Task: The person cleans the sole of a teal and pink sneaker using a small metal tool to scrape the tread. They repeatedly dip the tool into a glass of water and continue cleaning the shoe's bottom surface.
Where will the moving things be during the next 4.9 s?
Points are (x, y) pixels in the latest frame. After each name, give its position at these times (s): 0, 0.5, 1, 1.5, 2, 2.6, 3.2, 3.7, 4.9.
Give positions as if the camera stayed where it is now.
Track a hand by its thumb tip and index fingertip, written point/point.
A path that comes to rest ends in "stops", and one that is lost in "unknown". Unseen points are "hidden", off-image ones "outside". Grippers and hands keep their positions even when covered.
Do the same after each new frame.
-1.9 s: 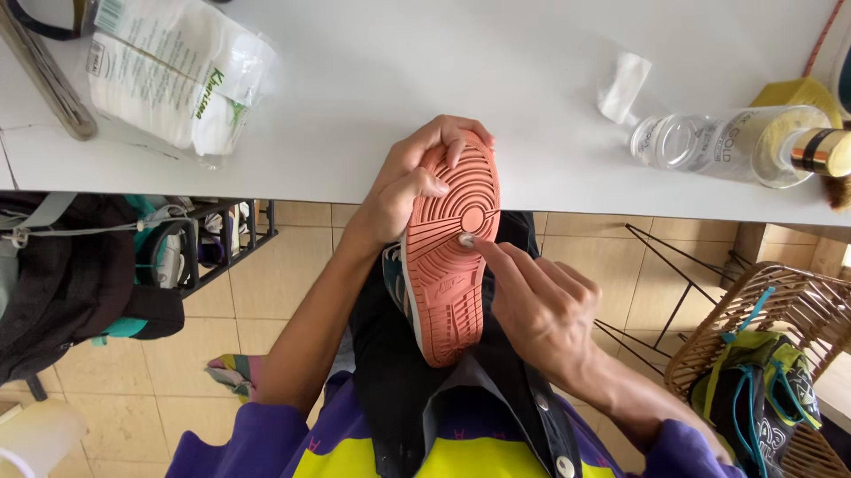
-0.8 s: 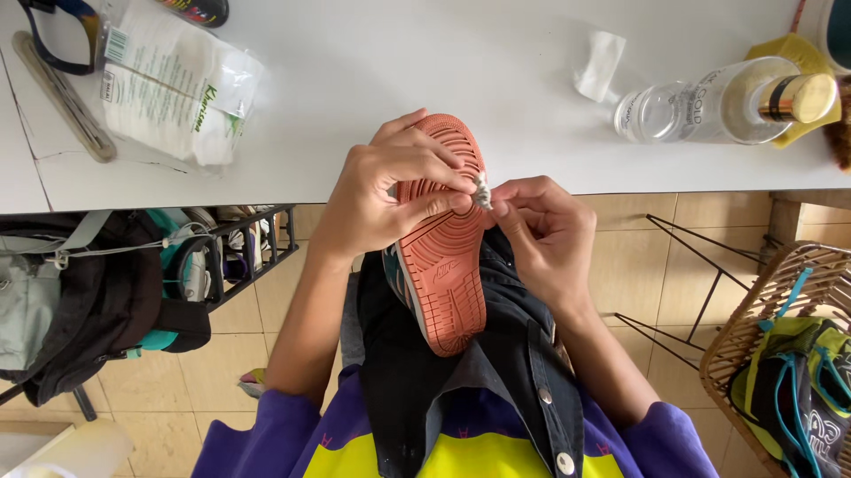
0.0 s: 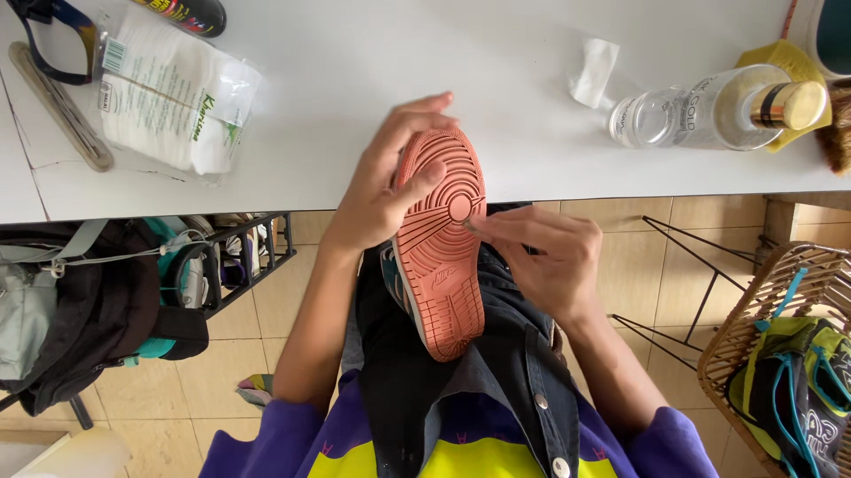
teal and pink sneaker: (439, 246) (438, 235) (441, 235) (445, 243) (446, 238) (444, 235) (433, 237) (430, 221) (430, 216)
small dirty cotton wad: (469, 224) (454, 223) (456, 224) (514, 190) (474, 232) (476, 227) (459, 229) (458, 214) (453, 216)
left hand: (447, 166)/(457, 125) (431, 166)/(446, 142) (435, 171)/(447, 146) (441, 181)/(451, 156) (438, 172)/(451, 149) (442, 175)/(450, 118) (416, 173)/(428, 121) (412, 169)/(422, 116) (410, 164)/(420, 115)
right hand: (477, 220)/(471, 219) (494, 236)/(466, 233) (501, 243)/(472, 230) (539, 191)/(527, 190) (501, 231)/(487, 229) (511, 225)/(498, 225) (479, 230)/(478, 243) (485, 212)/(479, 225) (477, 213)/(470, 223)

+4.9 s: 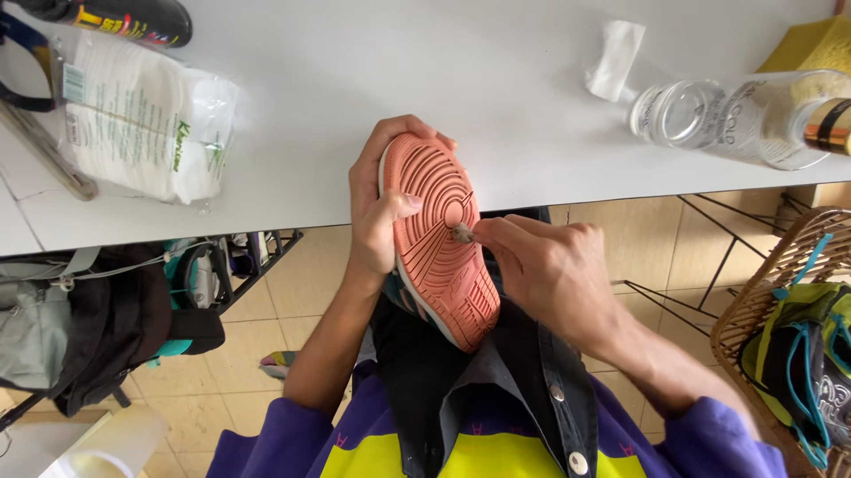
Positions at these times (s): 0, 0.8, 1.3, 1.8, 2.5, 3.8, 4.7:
teal and pink sneaker: (436, 243) (436, 244) (344, 376) (374, 350) (394, 384) (444, 270) (448, 272)
small dirty cotton wad: (461, 234) (473, 224) (460, 307) (421, 317) (423, 323) (495, 231) (479, 221)
left hand: (412, 190)/(420, 130) (412, 194)/(416, 127) (310, 429)/(228, 374) (325, 432)/(227, 436) (354, 460)/(263, 450) (453, 209)/(465, 170) (486, 254)/(480, 209)
right hand: (487, 231)/(479, 240) (498, 227)/(495, 237) (486, 312)/(480, 315) (458, 318)/(452, 319) (479, 316)/(458, 336) (513, 231)/(502, 234) (484, 228)/(493, 229)

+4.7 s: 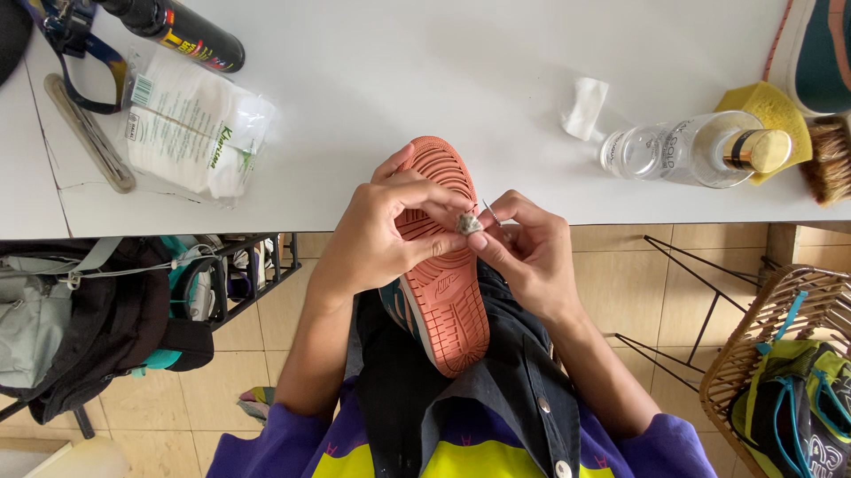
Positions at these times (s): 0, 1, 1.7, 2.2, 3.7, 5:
small dirty cotton wad: (469, 223) (472, 219) (479, 218) (462, 214) (468, 217) (489, 214)
thin metal pick tool: (489, 212) (501, 206) (509, 200) (476, 219) hidden hidden
left hand: (473, 249)/(470, 210) (477, 242)/(464, 226) (480, 233)/(476, 208) (457, 222)/(462, 210) (464, 230)/(451, 217) (432, 191)/(443, 173)
right hand: (474, 232)/(482, 233) (486, 223)/(483, 220) (498, 213)/(489, 219) (482, 223)/(477, 220) (481, 221)/(464, 225) (516, 220)/(504, 218)

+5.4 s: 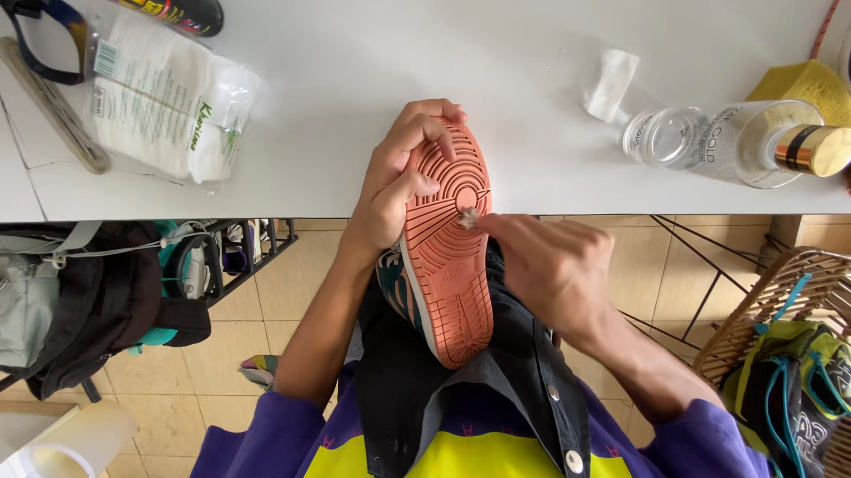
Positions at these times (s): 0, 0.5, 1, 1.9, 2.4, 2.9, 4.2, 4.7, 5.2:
teal and pink sneaker: (445, 247) (443, 236) (445, 231) (456, 221) (459, 229) (457, 231) (456, 225) (468, 243) (472, 247)
small dirty cotton wad: (468, 218) (459, 211) (482, 201) (490, 191) (491, 202) (484, 214) (481, 209) (493, 202) (491, 202)
thin metal pick tool: hidden hidden hidden (501, 190) (499, 202) (498, 213) (491, 206) (498, 207) (504, 208)
left hand: (436, 179)/(450, 160) (438, 176)/(446, 160) (445, 179)/(451, 165) (451, 171)/(454, 161) (450, 176)/(449, 163) (448, 175)/(443, 164) (452, 172)/(450, 159) (462, 182)/(448, 173) (460, 183)/(444, 175)
right hand: (505, 223)/(484, 226) (513, 233)/(481, 222) (535, 216)/(501, 205) (522, 201)/(513, 204) (517, 213)/(503, 216) (510, 221)/(507, 229) stops

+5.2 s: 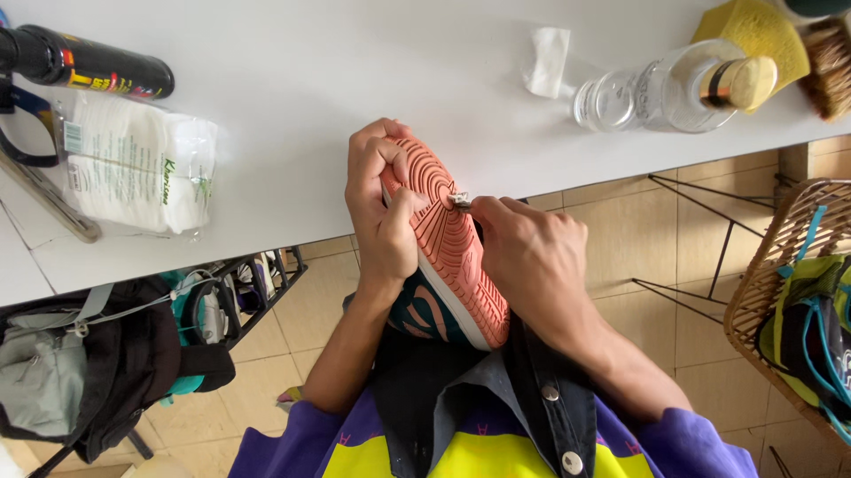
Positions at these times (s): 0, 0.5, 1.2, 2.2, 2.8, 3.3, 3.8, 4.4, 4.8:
teal and pink sneaker: (444, 250) (435, 251) (335, 326) (377, 172) (370, 143) stops
small dirty cotton wad: (460, 202) (455, 186) (527, 238) (455, 178) (556, 209) (535, 186) (573, 190) (583, 128) (583, 128)
thin metal pick tool: (468, 206) hidden hidden hidden hidden (549, 188) (536, 129) stops
gold bottle cap: (742, 82) (742, 82) (742, 82) (742, 82) (742, 82) (742, 82) (742, 82) (661, 153) (647, 145)
left hand: (419, 192)/(402, 187) (404, 194)/(375, 136) (267, 368)/(145, 327) (428, 277)/(413, 209) (584, 236)/(569, 199) (549, 200)/(536, 174) (575, 203)/(567, 175) (590, 142)/(574, 104) (587, 133)/(576, 100)
right hand: (487, 220)/(477, 221) (476, 201)/(469, 206) (546, 251)/(541, 253) (473, 190)/(455, 200) (560, 214)/(549, 219) (555, 192)/(545, 150) (670, 164)/(705, 144) (636, 149)/(677, 137) (595, 146)/(734, 54)

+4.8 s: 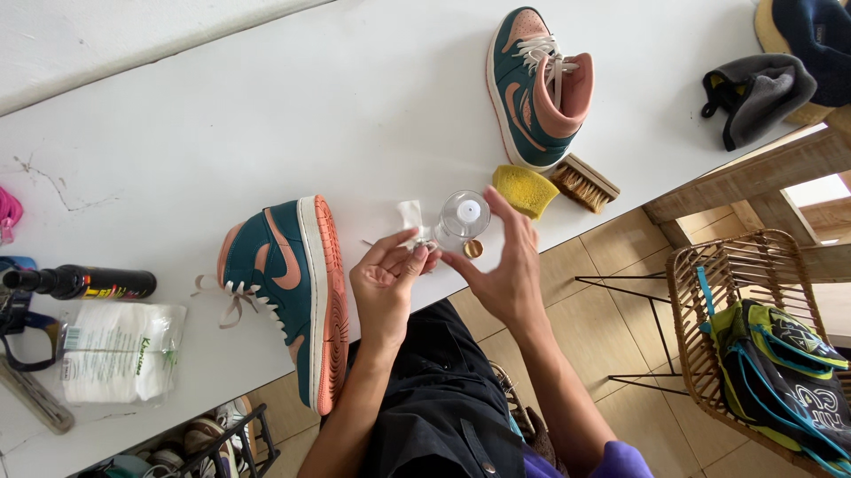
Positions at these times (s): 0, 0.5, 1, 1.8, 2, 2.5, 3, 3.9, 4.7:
small dirty cotton wad: (425, 247) (409, 250) (417, 252) (430, 270) (435, 271) (446, 277) (403, 283) (397, 310) (397, 323)
thin metal pick tool: (383, 248) (383, 248) (383, 248) (383, 248) (383, 248) (383, 248) (383, 248) (419, 279) (401, 333)
clear bottle: (460, 220) (479, 239) (482, 227) (463, 211) stops
gold bottle cap: (472, 248) (472, 248) (472, 248) (472, 248) (472, 248) (500, 212) (472, 198) stops
left hand: (426, 249)/(418, 233) (412, 254)/(408, 239) (412, 262)/(419, 238) (441, 269)/(437, 260) (444, 272)/(433, 253) (450, 288)/(444, 273) (417, 296)/(399, 262) (407, 324)/(389, 291) (393, 325)/(388, 311)
right hand: (439, 256)/(488, 192) (452, 247)/(447, 226) (472, 246)/(429, 238) (439, 230)/(483, 177) (442, 250)/(499, 188) (475, 216)/(499, 206) (450, 225)/(475, 207) (423, 293)/(414, 283) (417, 323)/(405, 321)

